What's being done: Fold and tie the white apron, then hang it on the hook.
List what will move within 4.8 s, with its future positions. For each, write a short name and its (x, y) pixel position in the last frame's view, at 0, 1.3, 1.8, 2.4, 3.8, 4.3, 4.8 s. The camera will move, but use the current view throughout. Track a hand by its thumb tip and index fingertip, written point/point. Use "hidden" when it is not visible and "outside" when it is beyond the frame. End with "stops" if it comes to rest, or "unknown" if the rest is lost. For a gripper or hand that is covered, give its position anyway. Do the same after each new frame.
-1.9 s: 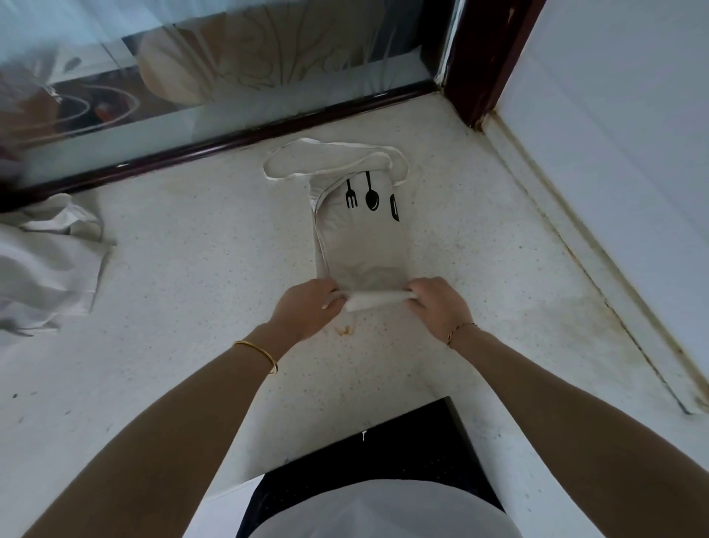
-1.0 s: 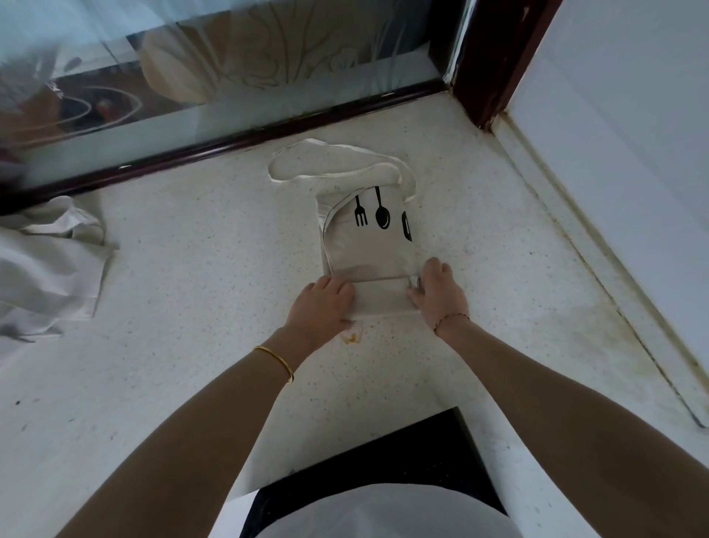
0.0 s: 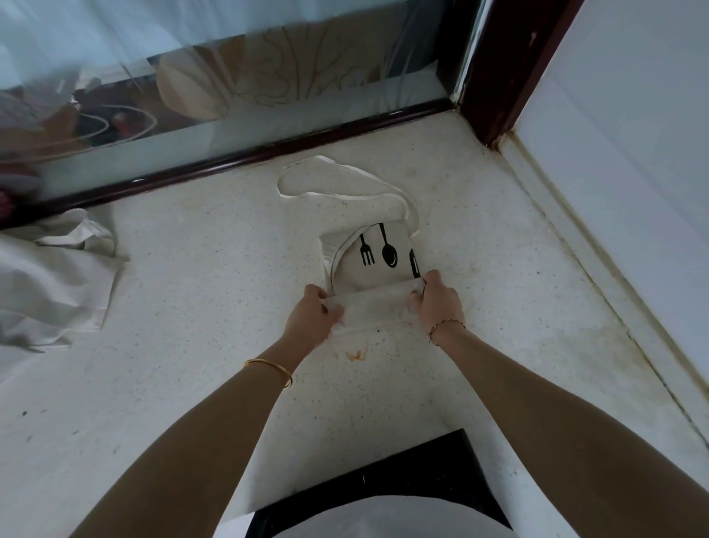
white apron with cutlery print: (372, 283) (368, 293) (374, 296) (362, 302) (364, 286) (379, 277) (396, 274)
left hand: (340, 306)/(326, 299) (336, 303)/(324, 293) (346, 325)/(349, 297) (332, 294)/(323, 287) (370, 278)/(374, 270) (367, 235)/(397, 255) (359, 225)/(353, 211)
right hand: (417, 291)/(424, 290) (399, 289)/(419, 284) (406, 318)/(400, 283) (392, 286)/(409, 281) (393, 263)/(402, 281) (393, 247)/(411, 263) (408, 246)/(424, 260)

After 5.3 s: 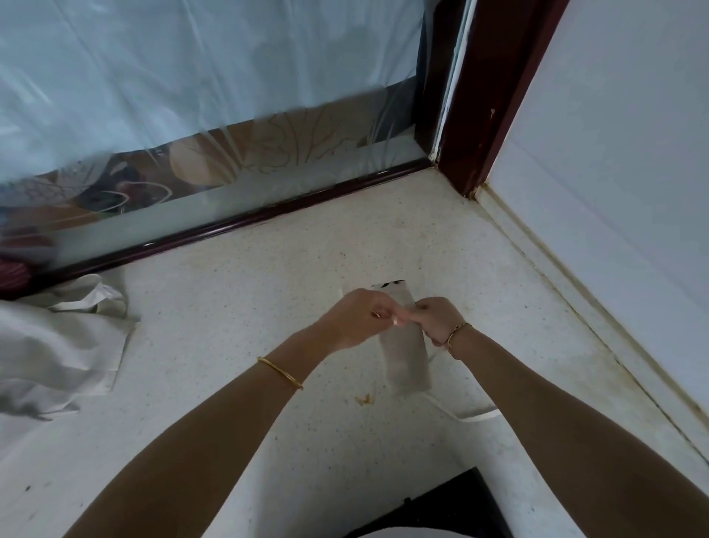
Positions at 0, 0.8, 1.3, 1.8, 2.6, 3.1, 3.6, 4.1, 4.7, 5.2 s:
white apron with cutlery print: (402, 341) (366, 352) (390, 336) (387, 308) (405, 305) (376, 379) (360, 386) (363, 396) stops
left hand: (391, 317)/(407, 316) (349, 329)/(347, 335) (381, 312)/(356, 343) (374, 291)/(362, 311) (375, 276)/(360, 301) (365, 345)/(347, 361) (330, 359)/(317, 360) (358, 359)/(377, 359) (376, 361)/(370, 361) (368, 359)/(362, 356)
right hand: (399, 311)/(422, 319) (375, 326)/(386, 333) (393, 310)/(407, 321) (398, 272)/(402, 294) (421, 304)/(421, 314) (386, 346)/(390, 356) (365, 359)/(368, 356) (356, 365)/(365, 371) (356, 349)/(369, 338) (387, 380)/(385, 386)

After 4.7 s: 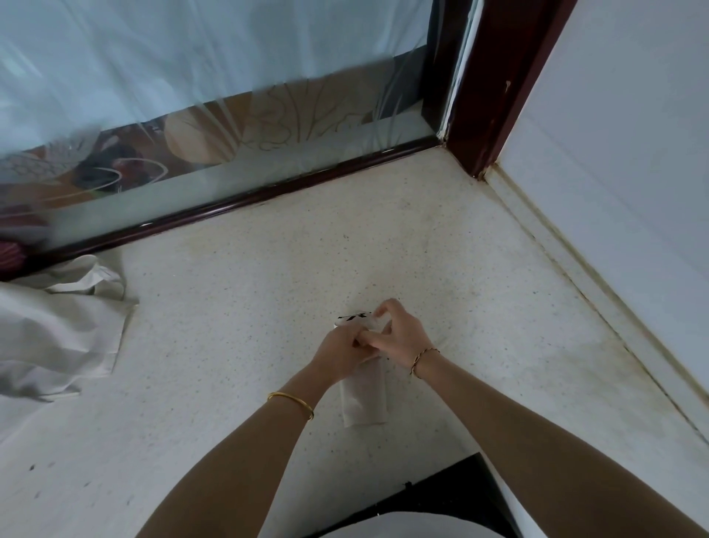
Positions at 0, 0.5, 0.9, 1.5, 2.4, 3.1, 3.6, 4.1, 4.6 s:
left hand: (379, 347)/(373, 346) (371, 344)/(366, 341) (363, 351)/(367, 347) (365, 345)/(370, 337) (365, 347)/(371, 341) (341, 349)/(337, 360) (351, 317)/(362, 334) (376, 343)/(378, 348) (374, 340)/(373, 341)
right hand: (360, 335)/(372, 322) (390, 366)/(389, 371) (422, 340)/(423, 344) (380, 329)/(368, 329) (377, 339)/(380, 346) (400, 326)/(411, 337) (398, 334)/(406, 345) (376, 316)/(382, 339) (393, 338)/(392, 342)

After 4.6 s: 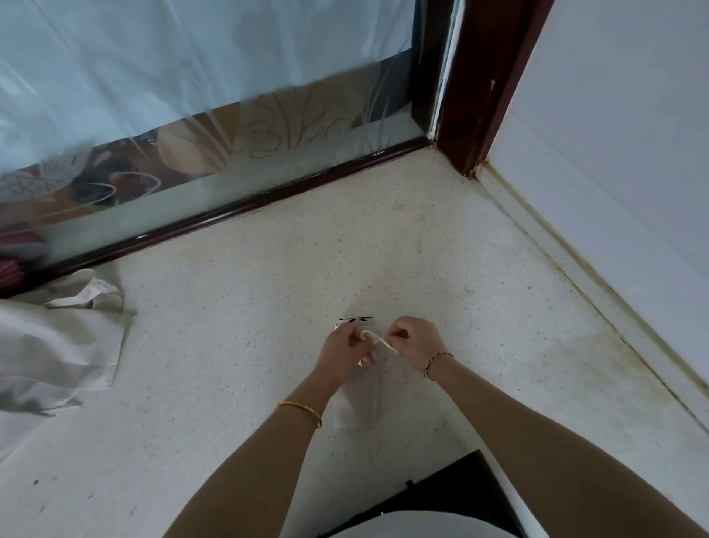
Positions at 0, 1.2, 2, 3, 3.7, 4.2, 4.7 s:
white apron with cutlery print: (359, 383) (360, 390) (358, 389) (352, 377) (375, 351) (592, 240) hidden
left hand: (371, 341)/(369, 343) (354, 351)/(367, 348) (363, 353)/(364, 354) (344, 353)/(343, 353) (367, 327)/(364, 327) (560, 147)/(564, 119) unknown
right hand: (389, 339)/(388, 343) (366, 350)/(370, 354) (373, 354)/(369, 352) (389, 336)/(391, 343) (410, 301)/(408, 294) (648, 155)/(658, 131) unknown

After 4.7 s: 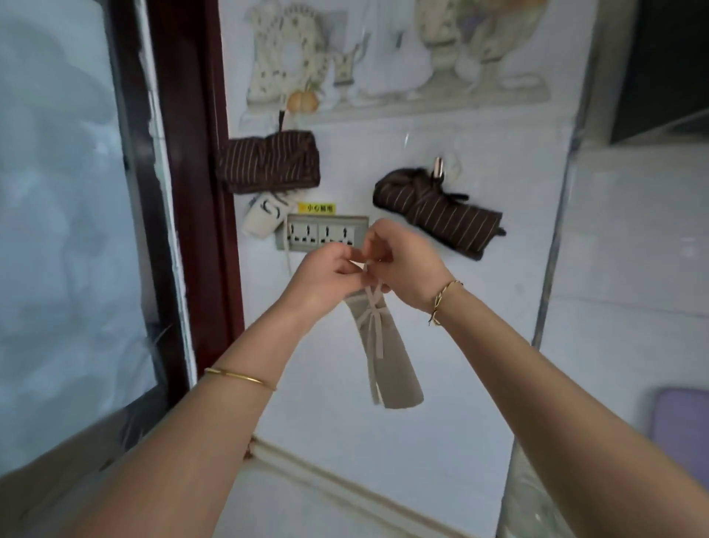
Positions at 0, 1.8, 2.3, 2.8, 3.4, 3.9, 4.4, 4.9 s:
white apron with cutlery print: (383, 342) (497, 199) (497, 199) (431, 239) hidden hidden hidden hidden
left hand: (375, 277)/(370, 260) (446, 168)/(440, 171) (449, 186)/(434, 200) (405, 170)/(382, 166) (171, 468)/(175, 458) unknown
right hand: (376, 264)/(368, 254) (447, 181)/(440, 183) (478, 184)/(473, 187) (445, 197)/(438, 184) (197, 398)/(173, 393) outside outside outside

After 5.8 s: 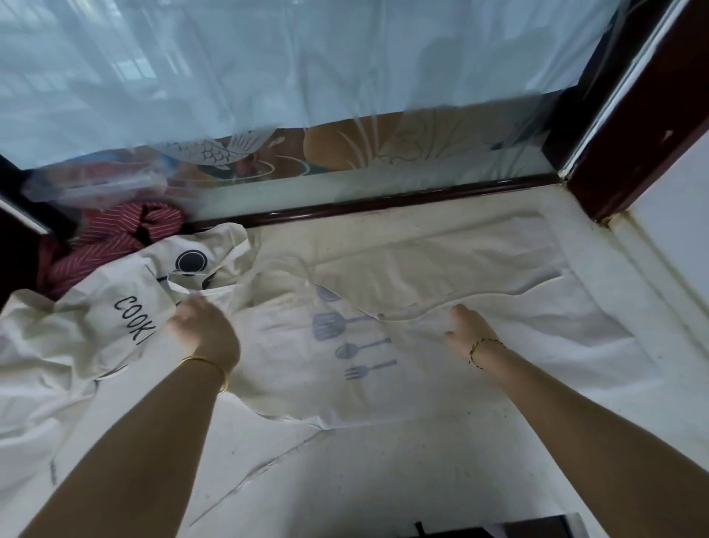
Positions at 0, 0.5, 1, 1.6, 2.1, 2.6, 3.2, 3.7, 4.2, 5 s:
white apron with pan and utensil print: (421, 327) (416, 321) (423, 304) (423, 311) (432, 310) (420, 321) (437, 380) (416, 360) (430, 369) (458, 376)
left hand: (213, 327)/(194, 304) (362, 310)/(367, 292) (354, 227)/(355, 231) (447, 410)/(435, 376) (429, 332)/(427, 333) (436, 372)/(424, 344) (347, 335)/(358, 332) (186, 339)/(185, 326) (365, 453)/(363, 405) (342, 411)/(335, 421)
right hand: (450, 330)/(454, 317) (461, 292)/(474, 286) (475, 244)/(487, 215) (524, 344)/(529, 317) (573, 368)/(591, 373) (524, 345)/(524, 349) (415, 366)/(403, 337) (425, 365)/(407, 343) (466, 368)/(441, 349) (509, 384)/(508, 382)

